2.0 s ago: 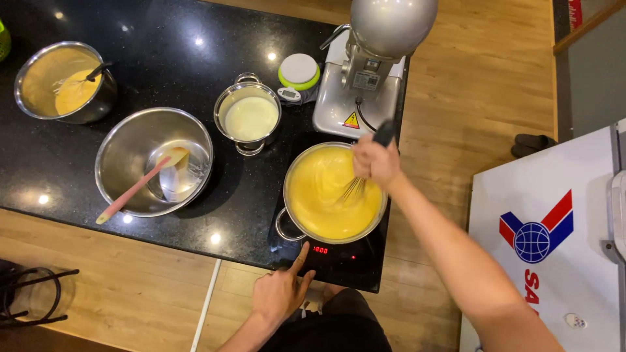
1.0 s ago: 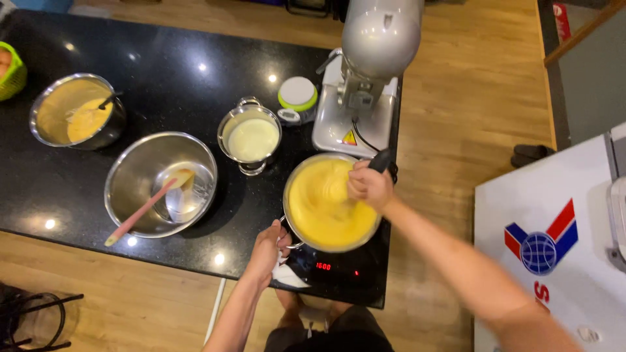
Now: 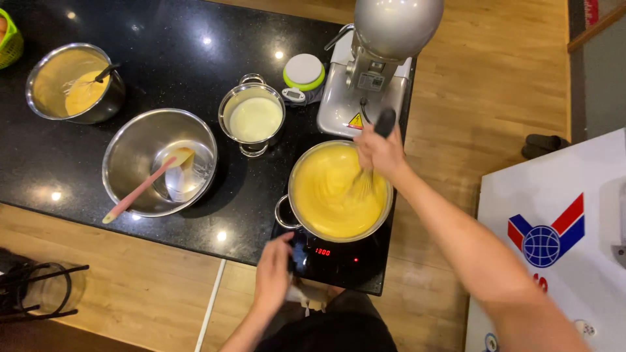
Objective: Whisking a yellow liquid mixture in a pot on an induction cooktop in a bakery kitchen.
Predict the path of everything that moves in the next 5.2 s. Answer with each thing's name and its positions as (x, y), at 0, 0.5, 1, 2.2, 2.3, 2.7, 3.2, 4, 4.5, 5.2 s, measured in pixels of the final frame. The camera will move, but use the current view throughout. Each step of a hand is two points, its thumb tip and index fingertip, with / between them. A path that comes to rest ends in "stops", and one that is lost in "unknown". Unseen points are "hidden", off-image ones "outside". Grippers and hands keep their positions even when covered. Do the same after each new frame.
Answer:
wire whisk with black handle: (370, 160) (366, 166) (371, 145) (374, 149) (370, 172) (380, 158) (359, 161) (361, 189) (384, 170) (374, 142)
white paper towel: (298, 293) (292, 251) (281, 247) (281, 245) (281, 246) (279, 248) (279, 246) (274, 249) (273, 253) (276, 254)
left hand: (279, 245)/(294, 254) (282, 200)/(281, 218) (276, 195)/(277, 210) (282, 195)/(277, 211) (282, 195)/(277, 210) (280, 195)/(274, 211) (278, 195)/(275, 213) (274, 199)/(271, 216) (269, 203)/(265, 221) (276, 203)/(273, 221)
right hand: (355, 136)/(375, 148) (361, 156)/(381, 165) (364, 125)/(379, 142) (367, 135)/(384, 150) (362, 162)/(379, 173) (365, 139)/(381, 151) (361, 146)/(365, 153) (351, 177)/(364, 186) (367, 161)/(379, 166) (365, 135)/(376, 147)

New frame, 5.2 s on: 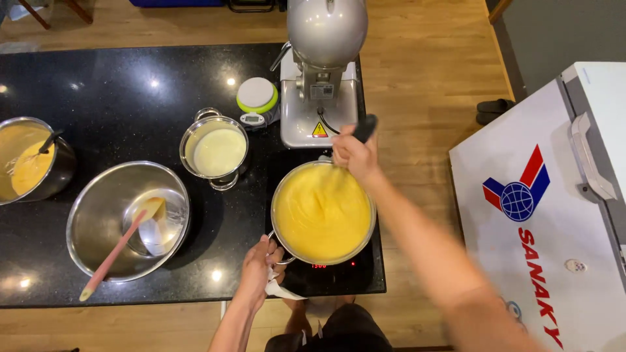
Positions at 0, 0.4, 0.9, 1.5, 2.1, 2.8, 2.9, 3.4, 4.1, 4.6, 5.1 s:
wire whisk with black handle: (348, 156) (346, 188) (342, 161) (352, 165) (351, 176) (342, 173) (343, 173) (349, 186) (339, 189) (346, 173) (351, 183)
two-handled steel pot of yellow mixture: (323, 213) (323, 214) (322, 215) (321, 212) (321, 212) (314, 214) (315, 214) (315, 209) (315, 202) (313, 203) (320, 205)
white paper towel: (279, 288) (279, 291) (272, 297) (238, 231) (251, 186) (230, 233) (233, 242) (241, 257) (250, 261) (245, 261) (251, 257)
left hand: (267, 236)/(268, 256) (267, 239)/(268, 257) (274, 246)/(276, 262) (237, 175)/(245, 194) (281, 139)/(285, 152) (253, 182)/(257, 205) (254, 191)/(259, 213) (250, 205)/(260, 228) (253, 205)/(261, 227) (250, 206)/(258, 228) (256, 207)/(265, 227)
right hand: (339, 152)/(351, 160) (354, 169)/(348, 179) (328, 152)/(348, 163) (343, 150)/(360, 164) (341, 160)/(358, 171) (334, 157)/(346, 169) (336, 154)/(350, 167) (335, 173)/(340, 173) (337, 171)/(349, 176) (334, 157)/(342, 159) (345, 166)/(356, 174)

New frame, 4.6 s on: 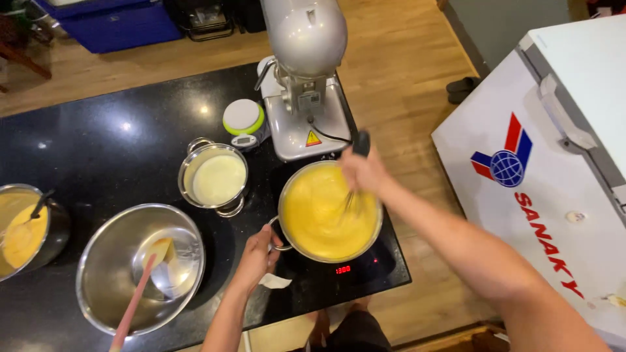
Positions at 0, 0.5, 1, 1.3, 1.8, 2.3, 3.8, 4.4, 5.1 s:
wire whisk with black handle: (355, 176) (362, 185) (377, 177) (378, 176) (385, 171) (366, 192) (354, 191) (349, 164) (367, 181)
two-handled steel pot of yellow mixture: (330, 211) (338, 212) (343, 214) (343, 214) (344, 218) (338, 213) (331, 217) (335, 216) (336, 225)
white paper towel: (274, 282) (278, 276) (291, 283) (299, 287) (313, 293) (302, 282) (285, 278) (298, 284) (295, 292)
left hand: (267, 226)/(279, 247) (273, 226)/(285, 245) (373, 302)/(368, 285) (394, 291)/(379, 260) (280, 248)/(296, 261) (277, 235)/(286, 250) (269, 226)/(273, 244) (275, 233)/(280, 253) (274, 240)/(279, 259)
right hand: (340, 163)/(349, 164) (353, 170)/(365, 176) (376, 155)/(394, 165) (381, 156)/(396, 164) (378, 156)/(384, 160) (362, 176)/(366, 182) (343, 175)/(359, 179) (338, 153)/(355, 161) (350, 169)/(358, 169)

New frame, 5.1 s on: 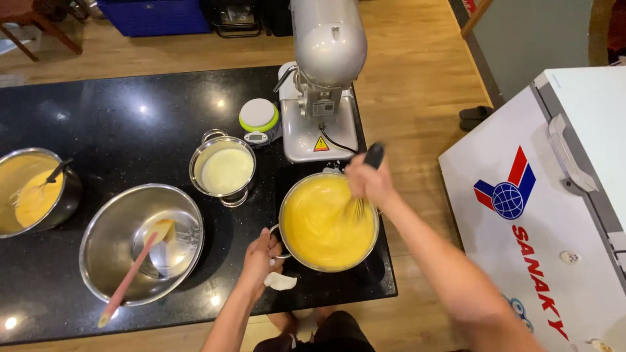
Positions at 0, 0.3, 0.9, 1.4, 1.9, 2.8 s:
wire whisk with black handle: (364, 183) (390, 183) (399, 184) (413, 193) (395, 205) (346, 241)
large empty steel mixing bowl: (142, 244) (142, 244) (192, 249) (184, 263) stops
pink-handled spatula: (136, 267) (136, 267) (136, 267) (136, 267) (172, 268) (201, 292)
white paper towel: (280, 282) (254, 285) (276, 284) (293, 284) (258, 306) outside
left hand: (267, 228)/(269, 248) (240, 235)/(244, 239) (264, 269)/(241, 255) (277, 238)/(289, 243) (194, 267)/(171, 269) (192, 309)/(194, 315)
right hand: (349, 169)/(357, 170) (385, 166)/(397, 176) (405, 167)/(416, 181) (464, 178)/(462, 198) (441, 204)/(437, 223) (399, 246)/(387, 269)

